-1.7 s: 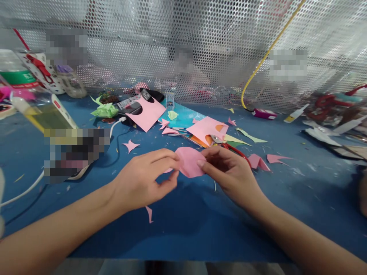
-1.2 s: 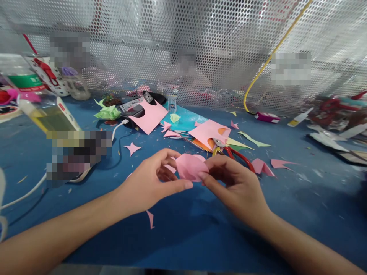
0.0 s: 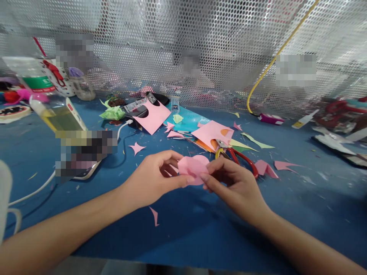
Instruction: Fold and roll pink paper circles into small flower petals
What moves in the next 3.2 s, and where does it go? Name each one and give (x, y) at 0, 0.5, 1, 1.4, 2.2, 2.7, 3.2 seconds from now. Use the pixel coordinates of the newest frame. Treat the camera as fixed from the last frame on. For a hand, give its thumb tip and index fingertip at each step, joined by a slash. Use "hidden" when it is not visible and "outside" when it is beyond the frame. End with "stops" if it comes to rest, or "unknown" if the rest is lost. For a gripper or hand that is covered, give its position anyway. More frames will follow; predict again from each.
pink paper circle: (193, 169) (193, 169) (198, 178) (188, 181) (185, 177) (185, 188) (186, 192)
left hand: (193, 178)/(188, 168) (186, 168)/(189, 167) (188, 175)/(190, 174) (188, 166)/(187, 162) (182, 165)/(183, 163) (183, 178)/(188, 171) (175, 183)/(183, 185)
right hand: (201, 177)/(208, 179) (204, 171)/(208, 168) (201, 172)/(203, 169) (195, 178)/(197, 180) (196, 180)/(192, 178) (195, 181)/(190, 166) (197, 186)/(187, 183)

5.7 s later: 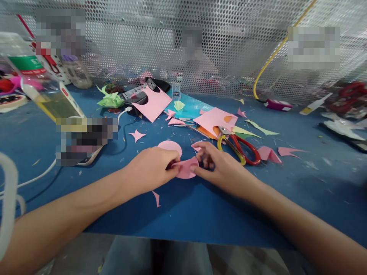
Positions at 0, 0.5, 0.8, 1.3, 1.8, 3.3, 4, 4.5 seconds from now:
pink paper circle: (186, 168) (187, 155) (189, 156) (186, 163) (195, 166) (192, 165) (192, 162) (194, 163)
left hand: (179, 164)/(173, 169) (185, 148)/(182, 156) (187, 143)/(186, 158) (190, 150)/(187, 151) (191, 161)/(199, 156) (192, 159)/(202, 159) (192, 162)/(196, 158) (190, 161)/(194, 158)
right hand: (193, 167)/(192, 149) (199, 158)/(195, 156) (200, 160)/(194, 155) (195, 172)/(188, 171) (196, 160)/(200, 149) (196, 161)/(194, 163) (200, 163)/(195, 160) (200, 163)/(196, 164)

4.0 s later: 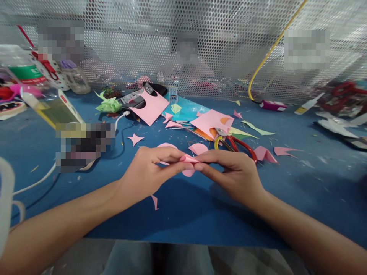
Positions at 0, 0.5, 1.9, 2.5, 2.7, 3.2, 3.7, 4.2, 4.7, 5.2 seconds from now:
pink paper circle: (189, 164) (190, 165) (193, 172) (188, 163) (186, 163) (189, 156) (202, 140) (200, 150) stops
left hand: (188, 164)/(192, 161) (186, 163)/(190, 161) (188, 169)/(189, 171) (184, 157)/(186, 159) (183, 156)/(184, 158) (185, 161)/(188, 157) (179, 157)/(184, 151) (179, 162)/(184, 157) (177, 166)/(171, 148) (164, 155)/(162, 137)
right hand: (196, 165)/(191, 163) (197, 165)/(192, 167) (193, 168)/(187, 169) (190, 171)/(184, 156) (192, 167)/(187, 156) (193, 158)/(194, 157) (204, 138)/(204, 134) (204, 152)/(197, 147) (203, 148)/(198, 145) (200, 146)/(197, 139)

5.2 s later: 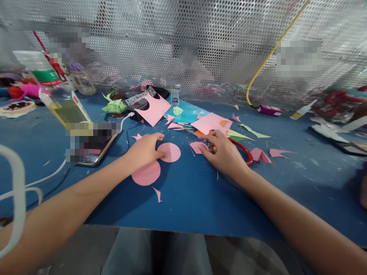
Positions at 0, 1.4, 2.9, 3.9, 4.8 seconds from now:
pink paper circle: (169, 152) (177, 144) (184, 148) (182, 155) (188, 149)
left hand: (166, 153)/(164, 137) (191, 154)/(184, 152) (188, 150)/(183, 149) (184, 168)/(188, 149) (187, 161)/(182, 130)
right hand: (200, 146)/(197, 139) (183, 164)/(184, 161) (195, 157)/(195, 158) (193, 157)/(199, 133) (202, 148)/(212, 124)

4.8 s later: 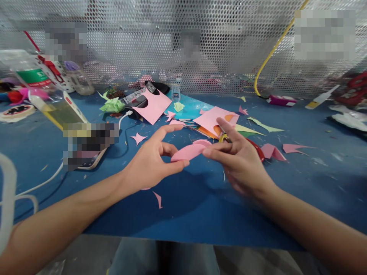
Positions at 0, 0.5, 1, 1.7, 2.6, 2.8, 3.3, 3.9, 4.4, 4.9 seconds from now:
pink paper circle: (188, 153) (192, 156) (205, 144) (195, 157) (187, 162) (188, 162) (185, 162) (187, 163) (189, 167) (188, 171)
left hand: (189, 164)/(183, 129) (189, 166)/(187, 137) (184, 161)/(183, 144) (190, 160)/(191, 161) (181, 163)/(182, 164) (183, 160)/(183, 162) (184, 166)/(186, 159) (182, 142)/(190, 154) (188, 166)/(192, 163) (178, 163)/(187, 162)
right hand: (206, 148)/(217, 120) (191, 165)/(188, 166) (206, 148)/(207, 151) (197, 157)/(196, 159) (193, 170)/(189, 153) (193, 167)/(188, 151) (193, 166)/(190, 151) (200, 159)/(196, 158) (195, 164)/(191, 156) (196, 167)/(188, 165)

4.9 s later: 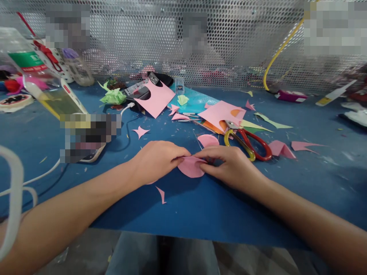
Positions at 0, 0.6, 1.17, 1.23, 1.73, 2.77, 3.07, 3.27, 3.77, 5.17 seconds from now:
left hand: (181, 157)/(190, 157) (182, 167)/(186, 170) (177, 170)/(186, 172) (176, 171)/(185, 172) (173, 172)/(182, 175) (172, 165)/(172, 172) (176, 164)/(177, 163) (189, 169)/(187, 162) (190, 161)/(185, 160) (188, 177)/(186, 177)
right hand: (200, 162)/(192, 159) (210, 167)/(196, 170) (206, 174)/(196, 174) (206, 174)/(196, 174) (206, 175)/(194, 173) (216, 166)/(210, 173) (219, 165)/(210, 170) (215, 166)/(206, 166) (206, 161)/(195, 151) (201, 163)/(204, 166)

